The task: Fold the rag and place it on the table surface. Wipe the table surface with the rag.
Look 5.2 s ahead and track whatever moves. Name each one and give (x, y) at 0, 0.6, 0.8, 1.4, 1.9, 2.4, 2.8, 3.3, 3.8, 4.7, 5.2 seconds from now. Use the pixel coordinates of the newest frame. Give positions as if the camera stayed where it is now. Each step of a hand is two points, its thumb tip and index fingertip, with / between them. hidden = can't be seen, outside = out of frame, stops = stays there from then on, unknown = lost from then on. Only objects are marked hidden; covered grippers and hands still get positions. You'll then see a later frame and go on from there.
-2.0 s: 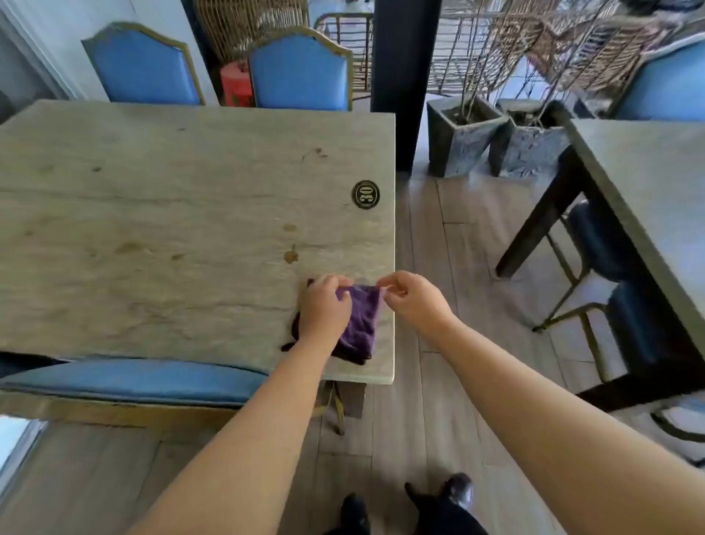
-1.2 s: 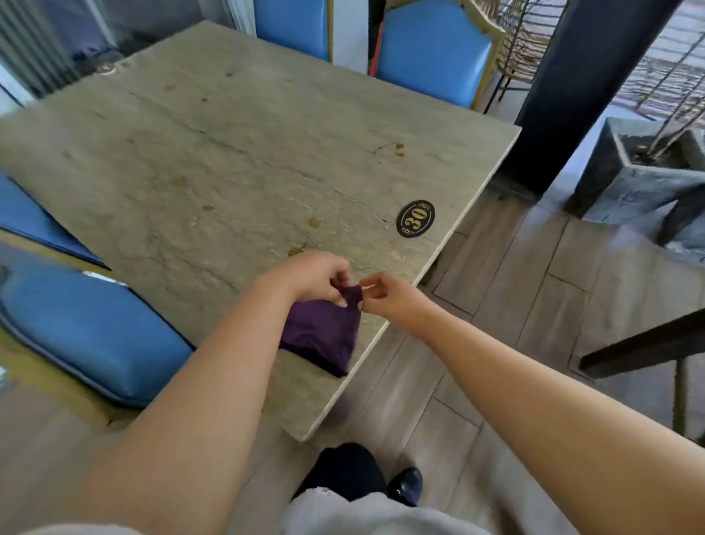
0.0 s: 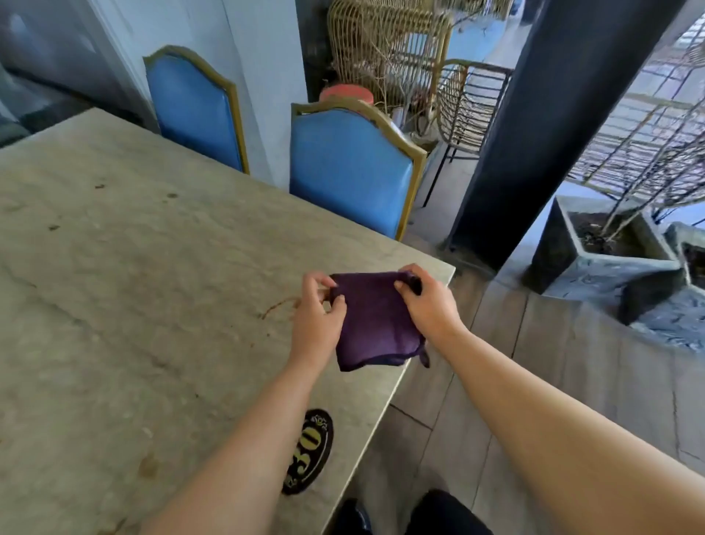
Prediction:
purple rag with black trim: (377, 319) (383, 271) (377, 263) (321, 257) (264, 275) (236, 319) (236, 345) (294, 361) (358, 321) (419, 266) (342, 250)
left hand: (340, 299)/(334, 287) (340, 260)/(325, 240) (324, 255)/(303, 247) (247, 324)/(226, 317) (228, 359)/(195, 354) (214, 373)/(173, 376) (207, 373)/(161, 375) (215, 379)/(197, 372) (287, 351)/(268, 341) (360, 320)/(333, 304) (275, 302)/(240, 296)
right hand: (399, 279)/(396, 274) (377, 270)/(374, 242) (359, 277)/(347, 258) (321, 278)/(295, 266) (263, 296)/(235, 290) (250, 344)/(210, 346) (248, 383)/(203, 382) (296, 398)/(258, 394) (333, 345)/(317, 313) (399, 278)/(386, 255) (332, 273)/(311, 256)

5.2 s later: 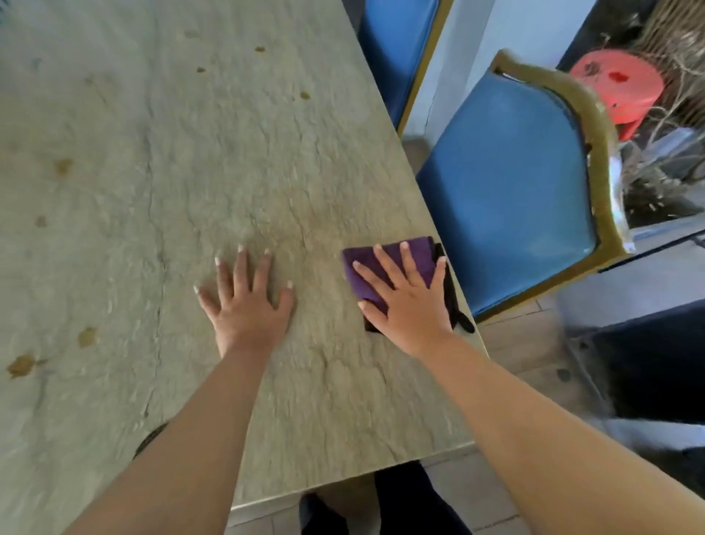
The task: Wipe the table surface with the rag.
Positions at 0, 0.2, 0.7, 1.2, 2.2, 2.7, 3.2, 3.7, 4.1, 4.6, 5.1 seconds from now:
purple rag with black trim: (399, 283) (353, 253) (281, 184) (268, 183) (389, 255) (443, 366) (451, 392) (382, 247) (339, 215) (323, 210) (398, 247)
left hand: (286, 283)/(262, 250) (278, 281)/(248, 251) (262, 280)/(222, 260) (254, 283)/(225, 264) (315, 317)/(295, 284) (364, 384)/(327, 350) (363, 378)/(330, 348) (334, 310)/(306, 279) (338, 307)/(310, 278) (357, 197)/(327, 178) (435, 242)/(408, 214)
right hand: (363, 301)/(361, 263) (306, 261)/(312, 224) (234, 190)/(239, 165) (231, 198)/(224, 174) (364, 277)/(352, 242) (435, 398)/(404, 361) (428, 431)/(400, 393) (362, 272)/(342, 245) (330, 242)/(306, 220) (392, 192)/(369, 173) (393, 177)/(364, 163)

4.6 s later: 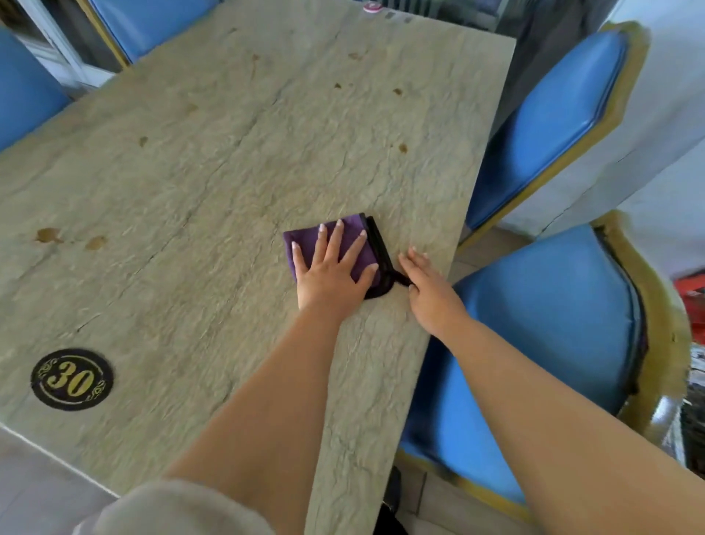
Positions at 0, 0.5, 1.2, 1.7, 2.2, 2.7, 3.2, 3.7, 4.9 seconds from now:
purple rag with black trim: (335, 258) (372, 339) (400, 267) (428, 242) (440, 182) (404, 177) (328, 156) (347, 156) (415, 137)
left hand: (372, 266)/(359, 232) (413, 359)/(406, 313) (427, 271)/(409, 240) (455, 256)/(446, 225) (465, 182)/(444, 160) (429, 179)/(404, 158) (355, 140)/(325, 132) (366, 137)/(334, 135) (433, 121)/(403, 115)
right hand: (412, 282)/(404, 250) (423, 268)/(407, 238) (447, 223)/(425, 191) (451, 196)/(427, 185) (428, 136)/(412, 140) (386, 129)/(363, 126) (382, 121)/(360, 124) (401, 122)/(381, 119) (428, 100)/(410, 99)

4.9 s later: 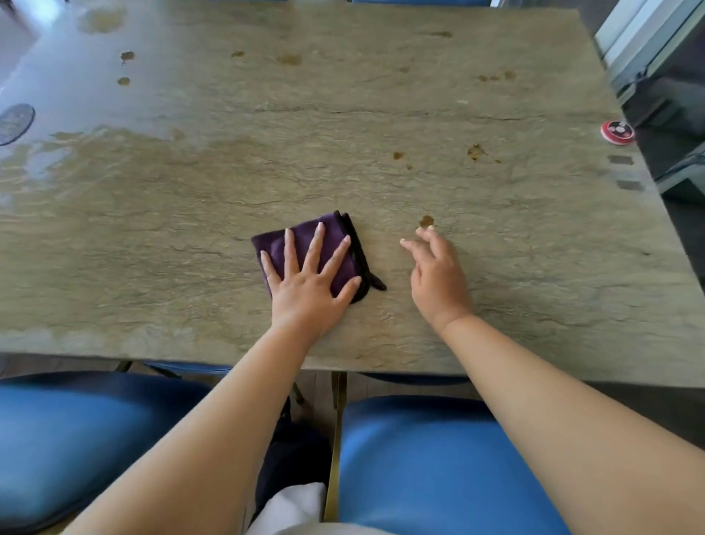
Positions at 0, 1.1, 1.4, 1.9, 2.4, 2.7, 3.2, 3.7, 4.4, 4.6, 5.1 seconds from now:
purple rag with black trim: (311, 260) (392, 264) (429, 192) (415, 183) (449, 229) (412, 262) (453, 279) (562, 230) (583, 289) (615, 324) (658, 331)
left hand: (360, 277)/(347, 236) (331, 216)/(332, 191) (332, 220)/(322, 189) (323, 212)/(308, 186) (343, 223)/(342, 200) (334, 226)/(347, 207) (378, 248)/(376, 221) (476, 259)/(459, 222) (519, 263)/(509, 226) (554, 269)/(540, 232) (566, 271)/(548, 232)
right hand: (424, 264)/(408, 240) (360, 269)/(362, 232) (393, 180)/(422, 157) (398, 180)/(393, 157) (428, 233)/(429, 203) (378, 252)/(399, 220) (415, 281)/(422, 244) (528, 229)/(537, 202) (555, 298)/(552, 263) (589, 340)/(584, 300) (616, 321)/(645, 298)

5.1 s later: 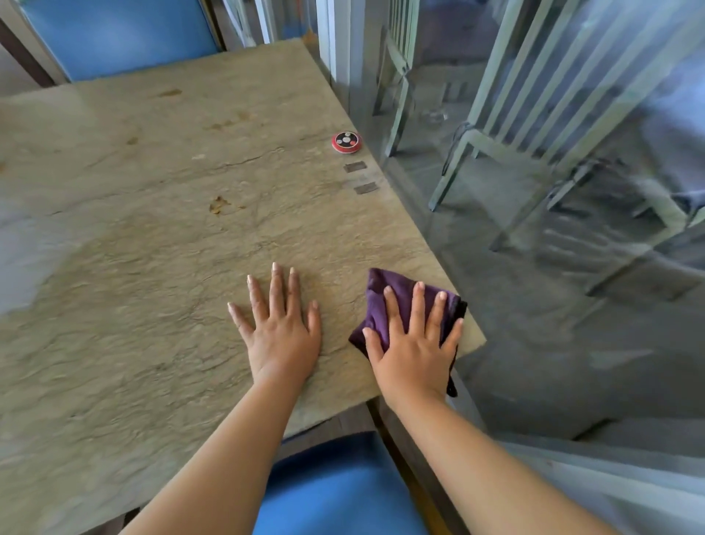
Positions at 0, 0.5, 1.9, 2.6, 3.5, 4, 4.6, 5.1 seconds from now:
purple rag with black trim: (409, 323) (352, 237) (204, 283) (136, 274) outside (111, 422) outside outside
left hand: (312, 301)/(288, 267) (224, 284)/(198, 260) (140, 322)/(116, 291) outside outside outside outside outside
right hand: (370, 331)/(394, 294) (310, 230)/(347, 207) (167, 308)/(164, 270) (94, 287)/(110, 252) outside (66, 428)/(106, 382) outside outside

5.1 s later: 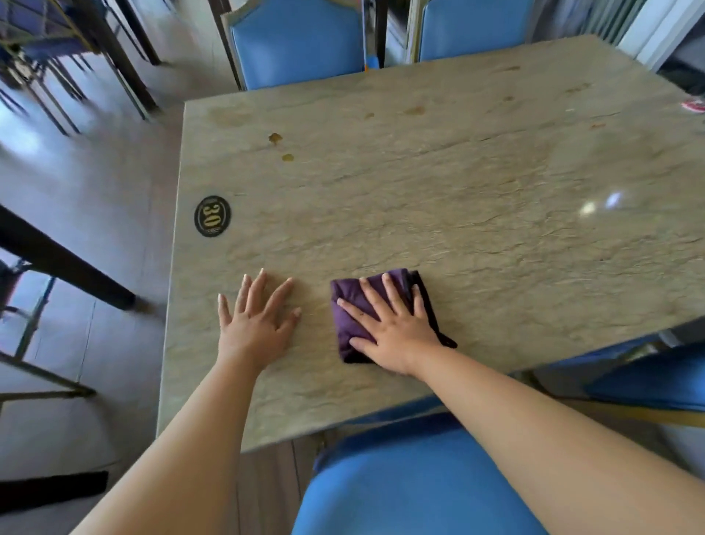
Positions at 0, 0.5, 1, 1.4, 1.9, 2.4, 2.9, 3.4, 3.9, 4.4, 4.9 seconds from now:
purple rag with black trim: (382, 315) (348, 233) (346, 257) (314, 319) (316, 271) (250, 352) (215, 308) (202, 276) (250, 210) (261, 205) (281, 182)
left hand: (298, 308)/(288, 276) (288, 308)/(270, 273) (274, 301)/(256, 270) (262, 299)/(259, 272) (332, 281)/(334, 243) (248, 382)/(269, 334) (202, 329)/(228, 308) (192, 307)/(228, 280) (255, 224)/(273, 198) (257, 224)/(290, 212) (278, 203)/(306, 188)
right hand: (349, 339)/(341, 298) (312, 237)/(321, 211) (317, 265)/(322, 239) (290, 324)/(306, 290) (371, 326)/(403, 307) (316, 322)/(345, 298) (291, 297)/(313, 282) (267, 280)/(292, 267) (269, 276)/(295, 259) (297, 241)/(321, 219) (314, 218)/(340, 197)

